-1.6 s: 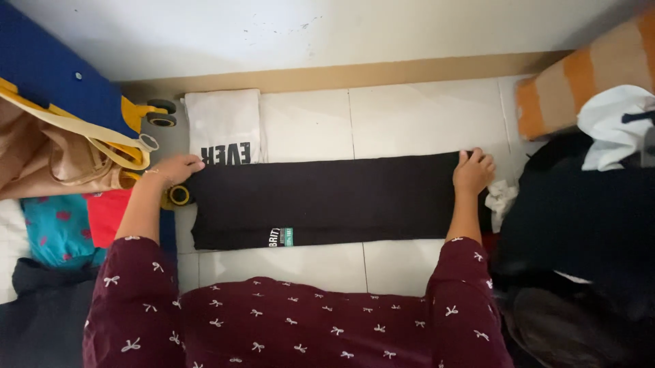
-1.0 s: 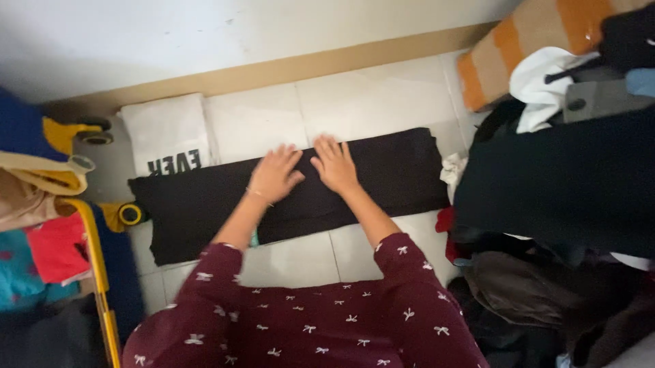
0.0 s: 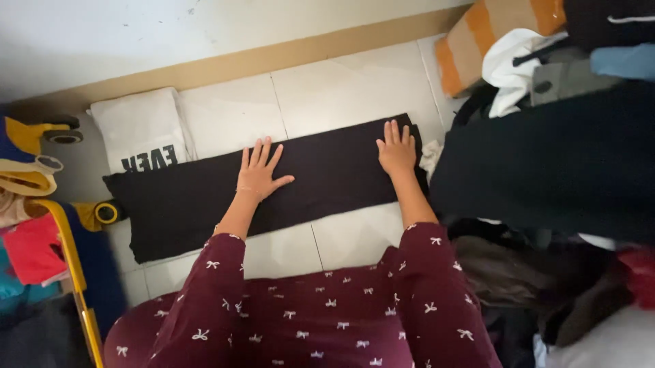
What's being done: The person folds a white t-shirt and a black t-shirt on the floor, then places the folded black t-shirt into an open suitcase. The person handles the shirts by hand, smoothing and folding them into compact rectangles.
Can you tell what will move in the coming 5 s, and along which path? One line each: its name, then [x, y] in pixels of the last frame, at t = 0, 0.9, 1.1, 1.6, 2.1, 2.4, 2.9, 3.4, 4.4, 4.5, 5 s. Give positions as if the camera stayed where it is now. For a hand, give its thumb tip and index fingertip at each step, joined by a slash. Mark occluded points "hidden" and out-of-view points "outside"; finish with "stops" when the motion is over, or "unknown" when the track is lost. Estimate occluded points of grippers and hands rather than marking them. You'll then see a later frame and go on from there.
black t-shirt: [278, 187] [272, 175] [275, 181] [276, 180] [280, 184] [283, 176] [292, 170] [298, 162] [279, 168] [294, 167] [330, 165]
left hand: [293, 182]/[282, 147] [279, 202]/[290, 178] [283, 173]/[282, 152] [275, 167]/[271, 147] [278, 170]/[270, 148] [195, 163]/[174, 145] [149, 167]/[145, 166] [175, 198]/[161, 201] [203, 162]/[187, 122] [243, 156]/[226, 119] [273, 135]/[265, 121]
right hand: [379, 140]/[388, 121] [392, 172]/[383, 168] [398, 126]/[401, 122] [380, 113]/[394, 103] [393, 132]/[414, 119] [304, 138]/[315, 116] [191, 188]/[188, 162] [161, 169]/[153, 144] [251, 115]/[240, 124] [283, 107]/[257, 118] [333, 156]/[333, 134]

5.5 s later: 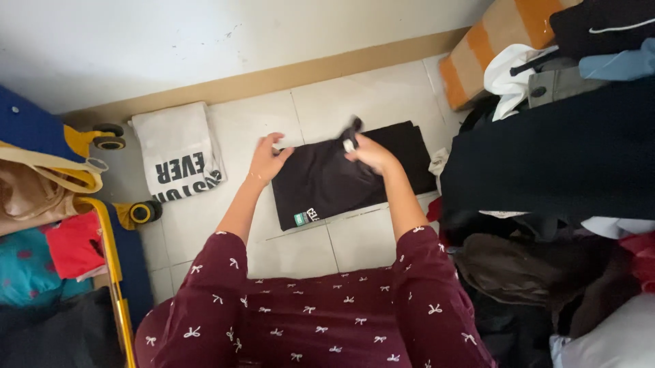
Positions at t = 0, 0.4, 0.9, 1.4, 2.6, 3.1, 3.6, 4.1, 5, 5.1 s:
black t-shirt: [344, 176] [316, 175] [311, 175] [289, 193] [268, 193] [263, 202] [262, 202] [262, 201] [291, 178] [293, 176]
left hand: [290, 151]/[281, 137] [230, 142]/[247, 146] [194, 179]/[172, 163] [315, 205]/[299, 158] [270, 185]/[270, 163] [267, 170]/[257, 162] [270, 174]/[263, 157] [269, 171]/[262, 161] [323, 160]/[310, 143] [318, 159]/[306, 142]
right hand: [346, 159]/[341, 141] [250, 163]/[244, 139] [301, 152]/[300, 139] [387, 156]/[416, 146] [328, 145]/[333, 133] [329, 153]/[330, 148] [315, 168]/[316, 150] [323, 160]/[337, 151] [359, 161]/[372, 144] [362, 156]/[381, 142]

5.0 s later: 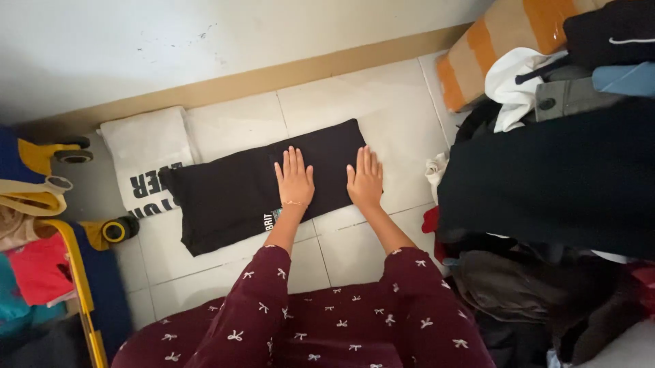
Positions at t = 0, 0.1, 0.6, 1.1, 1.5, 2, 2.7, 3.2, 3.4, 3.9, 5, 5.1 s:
black t-shirt: [276, 187] [279, 185] [263, 190] [238, 198] [243, 199] [275, 152] [289, 179] [229, 152] [169, 142] [181, 154] [176, 194] [160, 206]
white t-shirt with black lettering: [150, 158] [150, 158] [150, 158] [150, 158] [150, 158] [150, 158] [150, 158] [150, 158] [150, 158] [182, 207] [172, 282] [153, 301]
left hand: [310, 166]/[296, 149] [305, 165]/[292, 148] [226, 160]/[247, 154] [217, 217]/[208, 178] [203, 205]/[179, 175] [221, 176]/[203, 160] [263, 188]/[251, 186] [195, 156]/[178, 142] [137, 156]/[119, 145] [164, 170]/[150, 176] [142, 208]/[144, 189] [120, 223]/[130, 204]
right hand: [348, 167]/[361, 148] [352, 162]/[371, 145] [298, 166]/[304, 153] [253, 172]/[256, 156] [263, 177]/[283, 159] [265, 159]/[264, 147] [311, 183]/[333, 174] [259, 137]/[268, 133] [203, 127]/[215, 118] [199, 148]/[213, 149] [205, 195]/[202, 194] [188, 200]/[187, 200]

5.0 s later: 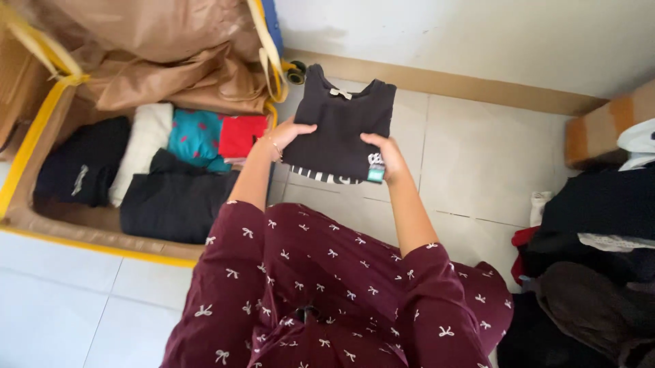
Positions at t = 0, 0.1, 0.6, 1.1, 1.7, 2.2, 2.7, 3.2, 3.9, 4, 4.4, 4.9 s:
black t-shirt: [339, 130] [330, 131] [268, 125] [237, 119] [159, 140] [131, 141] [120, 139] [125, 144] [147, 172] [140, 170] [99, 158] [104, 171]
white t-shirt with black lettering: [325, 177] [311, 189] [193, 272] [133, 262] [140, 189] [43, 197] outside [32, 146] [68, 178] [56, 174] [34, 176] [34, 183]
left hand: [314, 129]/[314, 120] [303, 129]/[305, 124] [234, 127]/[223, 98] [197, 123]/[188, 94] [132, 160]/[107, 130] [94, 157]/[80, 143] [86, 155]/[78, 142] [86, 158]/[85, 145] [102, 179]/[98, 191] [92, 175]/[97, 184] [39, 170]/[43, 172] [63, 189]/[47, 183]
right hand: [362, 137]/[357, 138] [356, 133]/[350, 134] [302, 123]/[291, 124] [273, 116]/[265, 119] [194, 125]/[192, 130] [162, 127]/[160, 127] [147, 131]/[146, 127] [142, 149]/[152, 133] [165, 163]/[173, 164] [162, 163]/[171, 160] [132, 161]/[142, 153] [132, 161]/[142, 148]

